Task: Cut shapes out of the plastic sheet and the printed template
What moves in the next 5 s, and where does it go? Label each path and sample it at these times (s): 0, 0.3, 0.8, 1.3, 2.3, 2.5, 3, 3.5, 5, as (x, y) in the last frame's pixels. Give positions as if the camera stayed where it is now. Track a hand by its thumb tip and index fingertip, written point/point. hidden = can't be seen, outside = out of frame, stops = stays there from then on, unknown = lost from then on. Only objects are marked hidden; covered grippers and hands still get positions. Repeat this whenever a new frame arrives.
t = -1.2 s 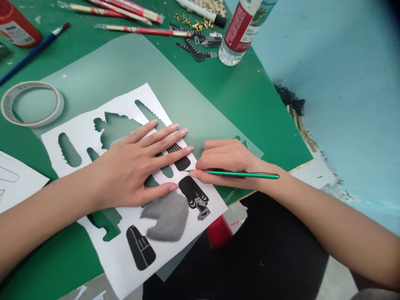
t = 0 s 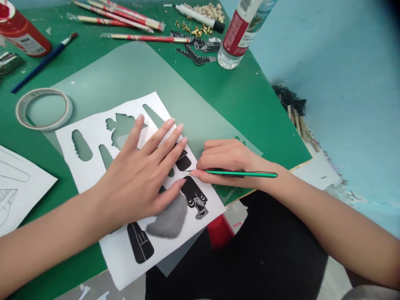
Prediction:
white printed template with cutouts: (139, 185) (138, 178) (140, 170) (138, 167) (140, 161) stops
left hand: (187, 180)/(188, 142) (189, 184)/(192, 140) (185, 183)/(195, 141) (191, 181)/(194, 140) (188, 184)/(198, 144) stops
right hand: (193, 173)/(211, 179) (193, 171)/(210, 177) (192, 173)/(209, 178) (189, 172)/(207, 179) (191, 175)/(203, 179) (190, 175)/(202, 179) (191, 176)/(202, 179) (192, 176)/(203, 179) (193, 176)/(206, 181)

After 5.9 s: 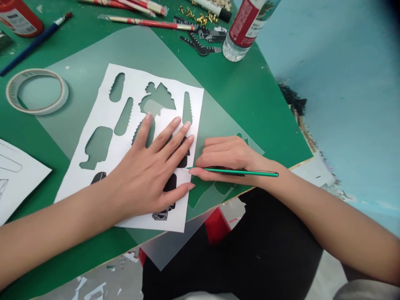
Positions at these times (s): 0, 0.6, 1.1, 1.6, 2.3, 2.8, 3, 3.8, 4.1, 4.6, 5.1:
green craft knife: (233, 172) (231, 171) (231, 171) (231, 172) (232, 171) (231, 170) (230, 170) (229, 172) (228, 174) (225, 173) (223, 174)
white printed template with cutouts: (139, 150) (139, 146) (139, 145) (139, 145) (139, 144) (142, 142) (143, 140) (144, 139) (146, 137) (148, 137) (151, 137)
left hand: (192, 183)/(205, 133) (190, 187)/(205, 139) (188, 188)/(202, 141) (185, 189)/(201, 142) (186, 190)/(201, 143) (190, 183)/(200, 139) (188, 185)/(205, 137) (185, 188)/(204, 142) (183, 194)/(205, 143) (187, 196)/(202, 142) (185, 201)/(201, 146)
right hand: (193, 172)/(207, 175) (193, 172)/(204, 175) (193, 173)/(203, 175) (193, 173)/(204, 175) (194, 173)/(208, 176) (191, 172)/(204, 175) (190, 172)/(202, 175) (190, 176)/(201, 176) (186, 174)/(200, 177) (184, 175)/(198, 177) (183, 174)/(200, 180)

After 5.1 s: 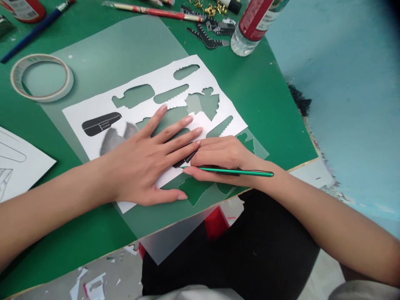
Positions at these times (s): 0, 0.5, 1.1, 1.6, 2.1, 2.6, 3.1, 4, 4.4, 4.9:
green craft knife: (228, 171) (229, 171) (229, 174) (226, 173) (223, 169) (224, 169) (222, 165) stops
white printed template with cutouts: (156, 132) (157, 132) (166, 128) (171, 128) (174, 127) stops
left hand: (188, 197)/(206, 142) (189, 194)/(207, 141) (186, 196)/(211, 150) (189, 192)/(206, 142) (186, 195)/(210, 145) (185, 195)/(208, 142) (186, 185)/(176, 133) (185, 189)/(177, 135) stops
right hand: (188, 169)/(204, 177) (190, 171)/(203, 175) (186, 171)/(201, 177) (184, 172)/(199, 176) (183, 172)/(196, 174) stops

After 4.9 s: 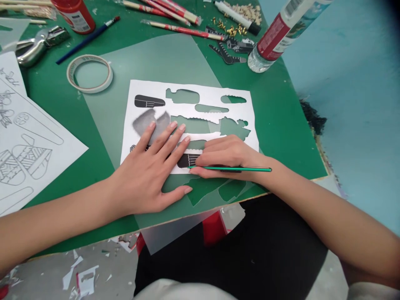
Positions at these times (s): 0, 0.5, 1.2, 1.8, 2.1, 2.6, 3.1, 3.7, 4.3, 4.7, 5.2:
green craft knife: (230, 168) (231, 170) (226, 184) (229, 183) (222, 181) (222, 183) (222, 184) (223, 184) (222, 182) (223, 184) (224, 185)
white printed template with cutouts: (189, 127) (192, 128) (185, 138) stops
translucent plastic sheet: (172, 127) (173, 129) (162, 138) (163, 138) (161, 135) stops
left hand: (192, 188)/(191, 139) (190, 191)/(195, 141) (179, 203)/(187, 150) (177, 205)/(187, 152) (176, 205)/(186, 152) (176, 204)/(186, 153) (174, 207)/(185, 153) (174, 207)/(189, 160) stops
right hand: (192, 171)/(204, 173) (194, 172)/(206, 175) (185, 187)/(199, 188) (180, 190)/(196, 187) (177, 189)/(191, 185) (179, 191)/(192, 188) (178, 191)/(191, 188) (176, 192)/(191, 188) (178, 191)/(192, 188) (180, 188)/(193, 188) (182, 190)/(196, 191)

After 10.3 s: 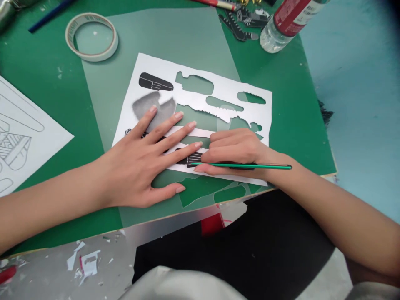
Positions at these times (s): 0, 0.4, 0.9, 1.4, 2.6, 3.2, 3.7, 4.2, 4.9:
green craft knife: (242, 165) (245, 166) (247, 167) (257, 159) (243, 184) (243, 183) (241, 183) (241, 182) (264, 154)
left hand: (184, 187)/(204, 144) (185, 187)/(202, 145) (184, 187)/(202, 145) (185, 180)/(200, 133) (182, 177)/(201, 145) (183, 177)/(201, 144) (182, 177)/(204, 143) (182, 177)/(203, 143) (173, 185)/(187, 165)
right hand: (199, 168)/(211, 172) (202, 168)/(216, 172) (204, 168)/(216, 172) (202, 160)/(217, 169) (197, 175)/(214, 175) (197, 174)/(214, 174) (194, 173)/(213, 173) (195, 173)/(212, 173) (215, 152)/(231, 166)

